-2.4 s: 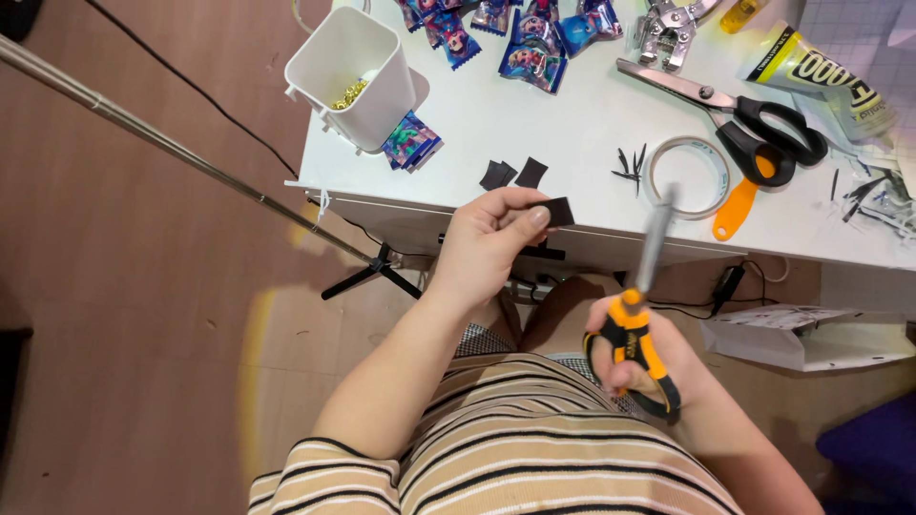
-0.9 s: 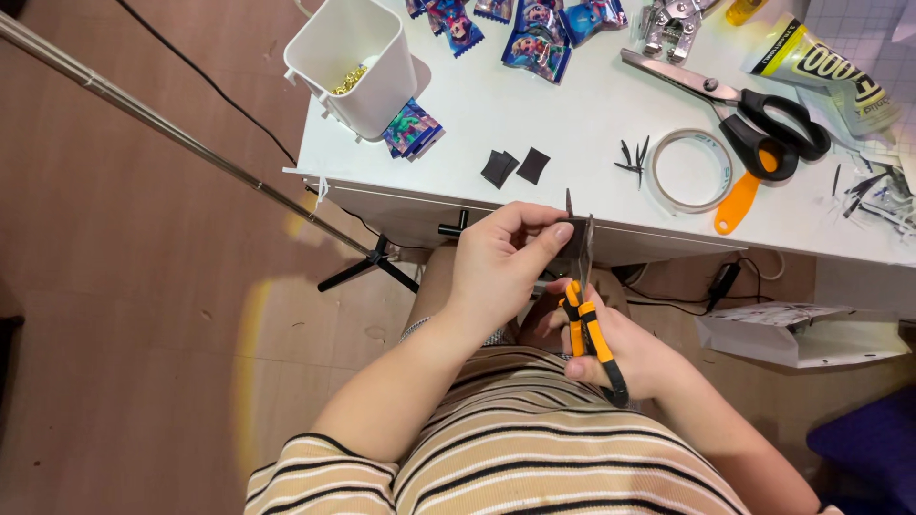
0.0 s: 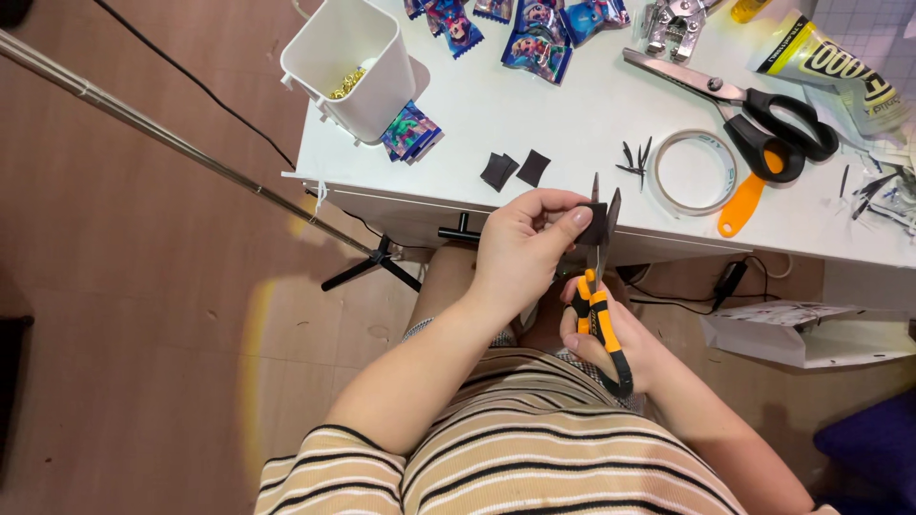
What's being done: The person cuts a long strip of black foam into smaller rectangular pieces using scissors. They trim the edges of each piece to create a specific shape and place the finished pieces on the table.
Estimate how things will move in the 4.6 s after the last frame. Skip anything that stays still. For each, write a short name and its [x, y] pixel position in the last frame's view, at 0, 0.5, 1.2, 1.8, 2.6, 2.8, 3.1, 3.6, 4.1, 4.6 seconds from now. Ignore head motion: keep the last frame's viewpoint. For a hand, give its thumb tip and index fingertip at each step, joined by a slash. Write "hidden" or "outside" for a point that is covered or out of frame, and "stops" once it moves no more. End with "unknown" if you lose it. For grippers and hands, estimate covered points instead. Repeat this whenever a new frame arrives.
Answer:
orange and black scissors: [595, 292] [604, 268] [602, 259] [628, 236] [629, 242] [633, 250] [644, 261] [647, 271] [665, 263] [706, 240]
small black foam piece: [593, 223] [614, 197] [616, 183] [593, 194] [615, 157] [612, 150] [626, 159] [639, 149] [645, 165] [646, 169]
left hand: [583, 211]/[581, 201] [608, 184]/[606, 179] [608, 169]/[606, 168] [582, 181]/[578, 176] [595, 148]/[603, 146] [597, 137]/[602, 134] [608, 147]/[614, 145] [637, 131]/[637, 132] [637, 147]/[629, 151] [638, 157]/[633, 154]
right hand: [567, 340]/[563, 304] [573, 305]/[571, 288] [566, 284]/[574, 278] [613, 269]/[585, 243] [667, 277]/[581, 254] [672, 287]/[584, 264] [683, 304]/[594, 276] [695, 325]/[597, 285] [693, 314]/[613, 272] [659, 278]/[652, 230]

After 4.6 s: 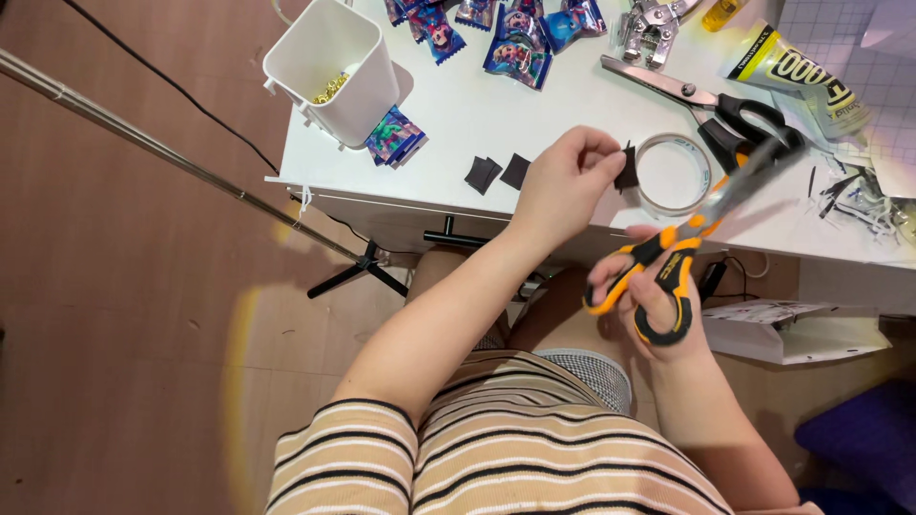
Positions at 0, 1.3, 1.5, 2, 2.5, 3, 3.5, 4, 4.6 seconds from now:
orange and black scissors: [684, 236] [560, 294] [563, 292] [566, 294] [571, 295] [577, 294] [583, 299] [597, 287] [601, 251]
small black foam piece: [625, 169] [552, 224] [558, 228] [557, 223] [565, 226] [570, 225] [579, 236] [599, 224] [613, 190]
left hand: [617, 157]/[612, 154] [548, 230]/[535, 223] [555, 232]/[540, 221] [554, 229]/[544, 224] [561, 235]/[551, 223] [564, 227]/[557, 204] [572, 238]/[571, 223] [591, 223]/[590, 208] [610, 185]/[605, 178]
right hand: [640, 274]/[632, 228] [534, 367]/[532, 278] [528, 357]/[538, 272] [542, 370]/[536, 278] [546, 339]/[538, 297] [551, 341]/[545, 298] [553, 344]/[550, 297] [564, 328]/[563, 296] [569, 288]/[569, 273]

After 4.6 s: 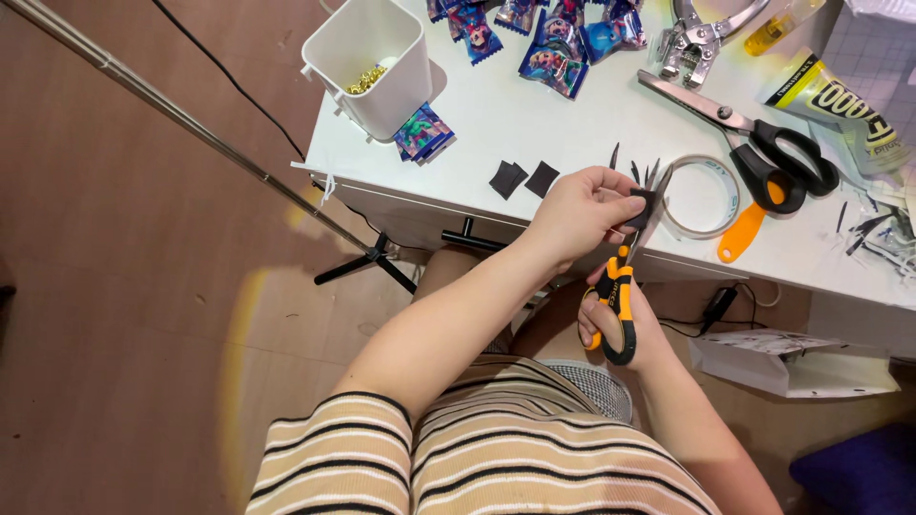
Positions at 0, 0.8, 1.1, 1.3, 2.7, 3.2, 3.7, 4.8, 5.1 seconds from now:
orange and black scissors: [621, 267] [629, 269] [637, 276] [638, 280] [679, 301] [703, 266] [705, 201] [706, 185] [706, 185]
small black foam piece: [640, 207] [517, 173] [514, 176] [512, 173] [490, 157] stops
bunch of thin black foam trimmings: [647, 175] [647, 175] [647, 175] [647, 175] hidden [619, 180] [608, 209] [623, 213] [622, 217]
left hand: [639, 203]/[633, 195] [522, 183]/[515, 161] [497, 176]/[492, 168] [493, 166]/[487, 166] [652, 205]/[658, 173] [592, 221]/[615, 201] [594, 234]/[602, 229] [600, 196]/[621, 195] [603, 204]/[625, 198]
right hand: [585, 301]/[586, 286] [604, 298]/[594, 283] [610, 308]/[599, 290] [610, 311]/[599, 294] [634, 337]/[636, 312] [703, 328]/[718, 263] [701, 255]/[732, 209] [646, 210]/[654, 201] [638, 214]/[642, 203]

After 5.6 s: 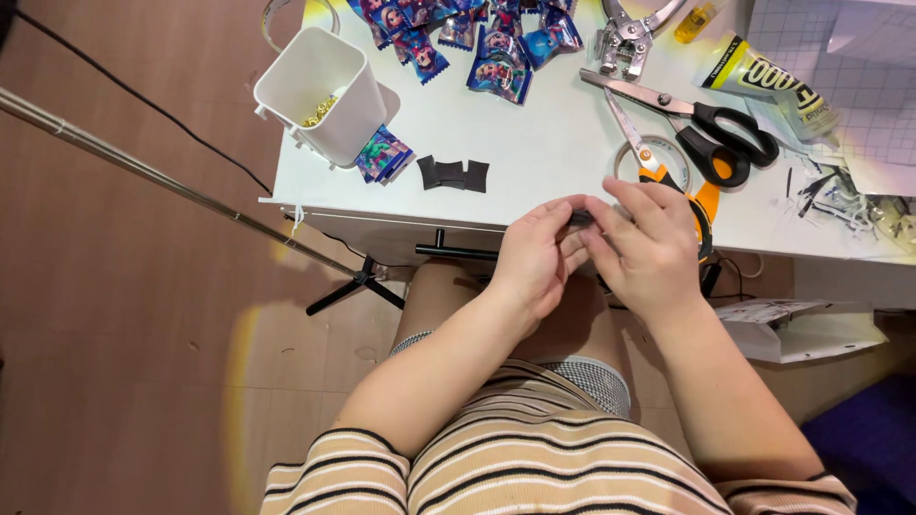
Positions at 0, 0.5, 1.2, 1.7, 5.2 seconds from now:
bunch of thin black foam trimmings: [580, 217] [581, 229] [583, 245] [593, 238] [811, 189]
left hand: [565, 204]/[583, 198] [585, 214]/[607, 208] [563, 209]/[605, 213] [540, 206]/[602, 205] unknown
right hand: [586, 222]/[590, 201] [596, 234]/[594, 231] [577, 266]/[583, 241] [602, 246]/[603, 235] [557, 183]/[559, 181]

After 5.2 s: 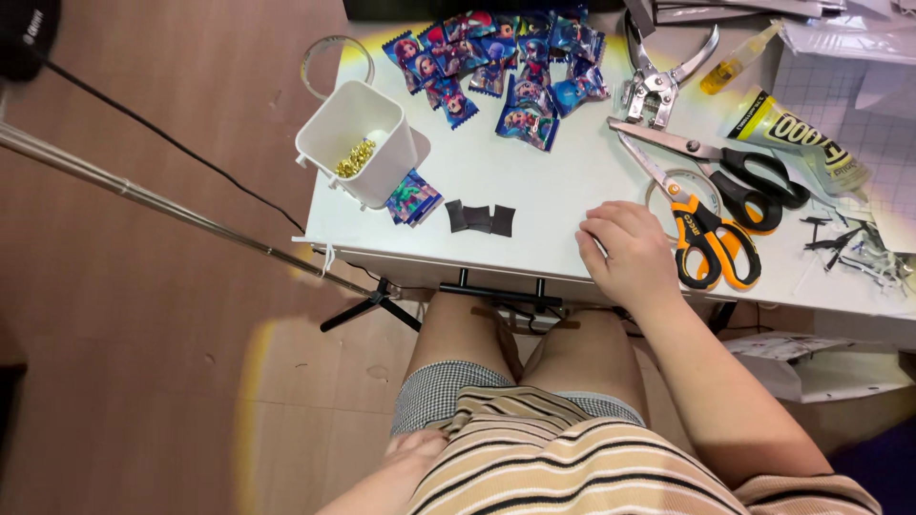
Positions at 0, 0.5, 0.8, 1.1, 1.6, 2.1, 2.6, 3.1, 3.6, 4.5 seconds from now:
long black foam strip: [641, 14] [641, 14] [641, 14] [641, 14] [641, 14] outside [632, 294] [611, 322] [596, 355] [573, 358]
right hand: [579, 229]/[581, 227] [581, 232]/[585, 229] [580, 234]/[583, 229] [581, 233]/[584, 228] [586, 228]/[588, 226] [586, 229]/[588, 227] [598, 237]/[595, 217] [663, 248]/[652, 229] [606, 303]/[622, 298] [589, 338]/[585, 322]

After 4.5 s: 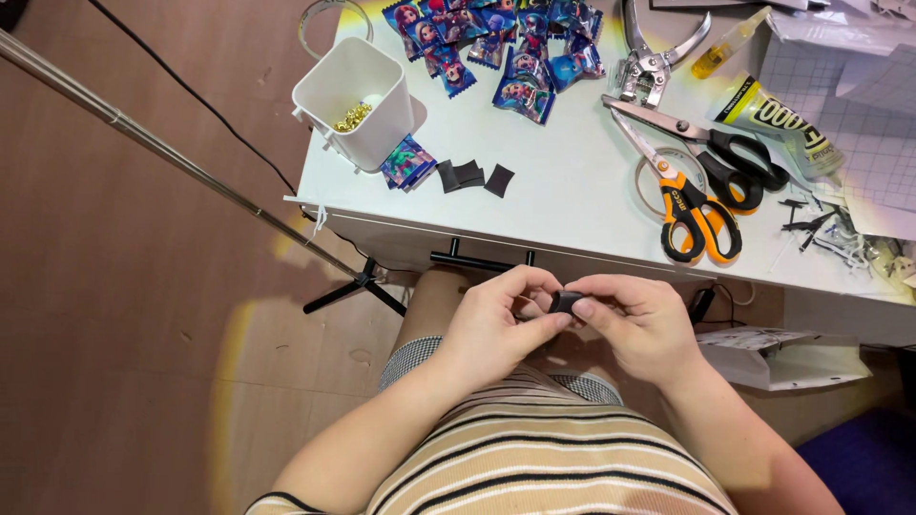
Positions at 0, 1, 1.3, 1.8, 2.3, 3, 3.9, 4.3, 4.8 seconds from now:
orange and black scissors: [673, 182] [673, 182] [673, 182] [673, 182] [669, 183] [735, 211] [563, 313] [562, 311] [572, 304]
long black foam strip: [567, 302] [564, 277] [549, 252] [555, 205] [560, 204] [563, 196] [575, 195] [579, 198] [580, 184]
left hand: [564, 318]/[559, 289] [535, 259]/[528, 265] [462, 229]/[473, 247] [470, 271]/[482, 278] [483, 272]/[488, 278] [492, 269]/[502, 265] [498, 263]/[506, 259] [502, 262]/[510, 259] [476, 226]/[460, 220]
right hand: [578, 302]/[575, 287] [574, 299]/[566, 282] [582, 269]/[576, 245] [566, 219]/[555, 192] [684, 242]/[691, 209] [704, 280]/[726, 230] [587, 349]/[551, 323] [580, 353]/[553, 315] [585, 348]/[567, 310]

